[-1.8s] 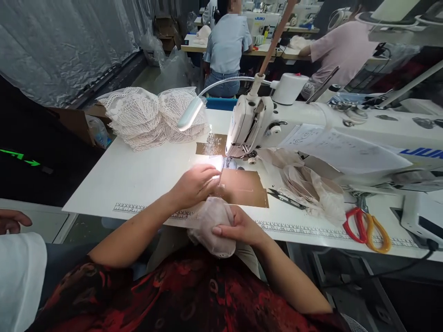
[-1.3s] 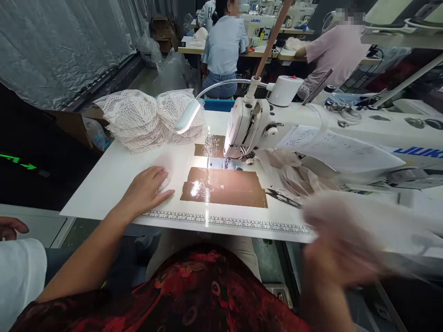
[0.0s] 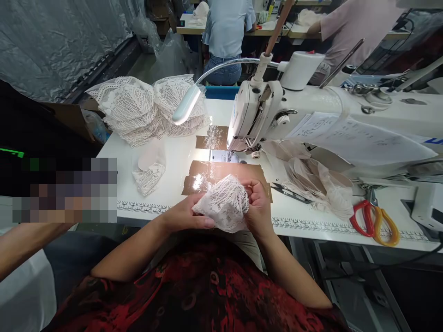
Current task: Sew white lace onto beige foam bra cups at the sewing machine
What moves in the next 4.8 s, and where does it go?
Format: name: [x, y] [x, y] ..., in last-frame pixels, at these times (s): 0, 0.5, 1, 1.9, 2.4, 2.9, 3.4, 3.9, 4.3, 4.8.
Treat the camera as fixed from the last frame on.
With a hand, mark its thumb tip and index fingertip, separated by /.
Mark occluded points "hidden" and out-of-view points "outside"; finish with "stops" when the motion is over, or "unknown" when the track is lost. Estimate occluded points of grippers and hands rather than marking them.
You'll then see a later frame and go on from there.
beige bra cup with white lace: [224, 203] [229, 190] [230, 189] [214, 207] [217, 204] [221, 196] [215, 191] [211, 161] [214, 171] [213, 159]
left hand: [214, 221]/[218, 209] [206, 197]/[213, 189] [208, 210]/[207, 214] [218, 205]/[219, 200] [220, 191]/[217, 199] [227, 206]/[221, 196] [217, 176]/[213, 179] [229, 174]/[226, 178] [228, 173]/[229, 176] [226, 164]/[231, 163]
right hand: [232, 197]/[241, 184] [242, 193]/[238, 194] [245, 186]/[246, 181] [220, 201]/[225, 208] [223, 194]/[229, 197] [228, 192]/[231, 197] [234, 184]/[234, 186] [239, 171]/[231, 173] [236, 176]/[227, 177] [238, 173]/[227, 169]

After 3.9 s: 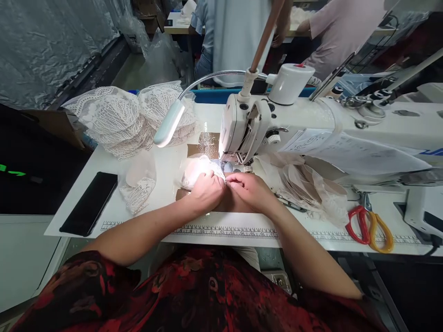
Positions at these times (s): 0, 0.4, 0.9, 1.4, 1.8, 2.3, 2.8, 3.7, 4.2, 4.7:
beige bra cup with white lace: [138, 182] [138, 182] [138, 182] [138, 182] [138, 182] [138, 182] [138, 182] [146, 203] [208, 200] [238, 211]
beige bra cup with white lace: [202, 175] [206, 186] [205, 172] [204, 175] [204, 174] [204, 169] [203, 170] [162, 188] [162, 188] [145, 176]
left hand: [222, 185]/[220, 190] [221, 187]/[222, 189] [219, 176]/[224, 173] [199, 224]/[205, 223] [219, 177]/[224, 175] [218, 173]/[223, 169] [212, 172]/[216, 163] [129, 207]/[140, 202] [168, 196]/[175, 193] [186, 220]/[186, 188]
right hand: [232, 184]/[224, 185] [229, 188]/[221, 188] [232, 184]/[220, 179] [233, 180]/[220, 176] [232, 182]/[220, 178] [231, 183]/[220, 175] [231, 182]/[220, 175] [206, 227]/[198, 190] [223, 213]/[223, 204] [226, 249]/[222, 245]

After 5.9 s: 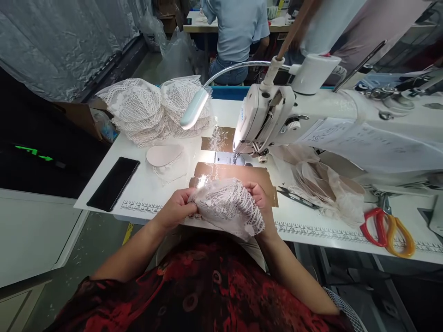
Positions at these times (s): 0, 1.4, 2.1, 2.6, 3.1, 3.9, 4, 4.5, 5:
beige bra cup with white lace: [227, 207] [218, 211] [223, 212] [222, 214] [213, 160] [217, 161] stops
left hand: [200, 209]/[202, 206] [218, 216]/[218, 211] [222, 197]/[224, 203] [228, 192]/[220, 200] [223, 162]/[215, 167] [232, 170]/[234, 167] [231, 168]/[234, 165] [231, 166]/[235, 162] [224, 163]/[230, 156]
right hand: [238, 195]/[242, 191] [224, 202]/[224, 207] [227, 194]/[226, 194] [230, 191]/[230, 195] [253, 177]/[247, 177] [242, 175]/[233, 169] [241, 173]/[233, 168] [243, 176]/[233, 168] [244, 176]/[233, 172]

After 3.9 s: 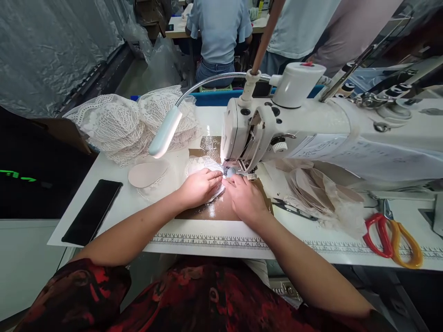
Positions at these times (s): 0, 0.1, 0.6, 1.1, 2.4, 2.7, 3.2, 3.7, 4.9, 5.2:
beige bra cup with white lace: [206, 176] [206, 176] [207, 174] [206, 172] [212, 204] [209, 201] [210, 194] [208, 196] stops
left hand: [222, 186]/[224, 181] [221, 184]/[224, 178] [220, 181]/[225, 175] [213, 178]/[219, 169] [217, 191]/[224, 180] [215, 189]/[224, 179] [220, 201]/[220, 194] [214, 196]/[212, 200] [216, 204]/[228, 200] [216, 203]/[226, 197]
right hand: [233, 189]/[224, 182] [232, 188]/[224, 181] [235, 190]/[224, 181] [235, 190]/[224, 186] [235, 191]/[227, 183] [234, 189]/[227, 183] [238, 191]/[228, 188] [236, 190]/[227, 183] [242, 209]/[228, 200] [241, 208]/[228, 201]

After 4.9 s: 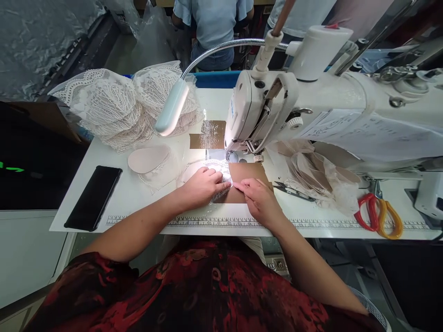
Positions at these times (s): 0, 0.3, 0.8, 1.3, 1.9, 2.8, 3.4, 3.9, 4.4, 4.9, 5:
beige bra cup with white lace: [210, 181] [209, 180] [209, 179] [209, 165] [204, 160] [208, 155] [208, 175] [209, 179] [210, 172] stops
left hand: [219, 188]/[231, 184] [220, 186]/[229, 181] [215, 183]/[227, 174] [213, 171]/[226, 163] [215, 169]/[227, 166] [215, 162]/[216, 155] [220, 173]/[221, 169] [221, 177]/[226, 170] [223, 176]/[224, 175] [222, 177]/[227, 170] [222, 177]/[226, 169]
right hand: [245, 192]/[231, 184] [244, 191]/[231, 185] [243, 190]/[232, 187] [238, 181]/[230, 178] [238, 174]/[228, 167] [242, 172]/[227, 164] [243, 171]/[229, 164] [240, 173]/[228, 169] [234, 178]/[226, 177] [238, 175]/[228, 170] [237, 174]/[227, 169]

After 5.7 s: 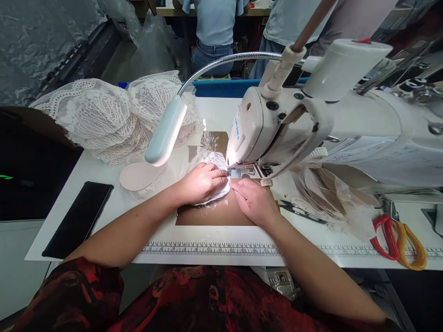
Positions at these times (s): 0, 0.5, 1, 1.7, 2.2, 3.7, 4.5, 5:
left hand: [222, 186]/[229, 180] [220, 183]/[226, 176] [221, 196]/[224, 187] [219, 187]/[224, 183] [219, 189]/[227, 184] [220, 195]/[222, 194] [217, 193]/[220, 191] [219, 192]/[218, 191]
right hand: [240, 191]/[228, 185] [238, 187]/[228, 178] [238, 189]/[227, 181] [240, 194]/[224, 186] [242, 193]/[230, 186] [237, 198]/[226, 193] stops

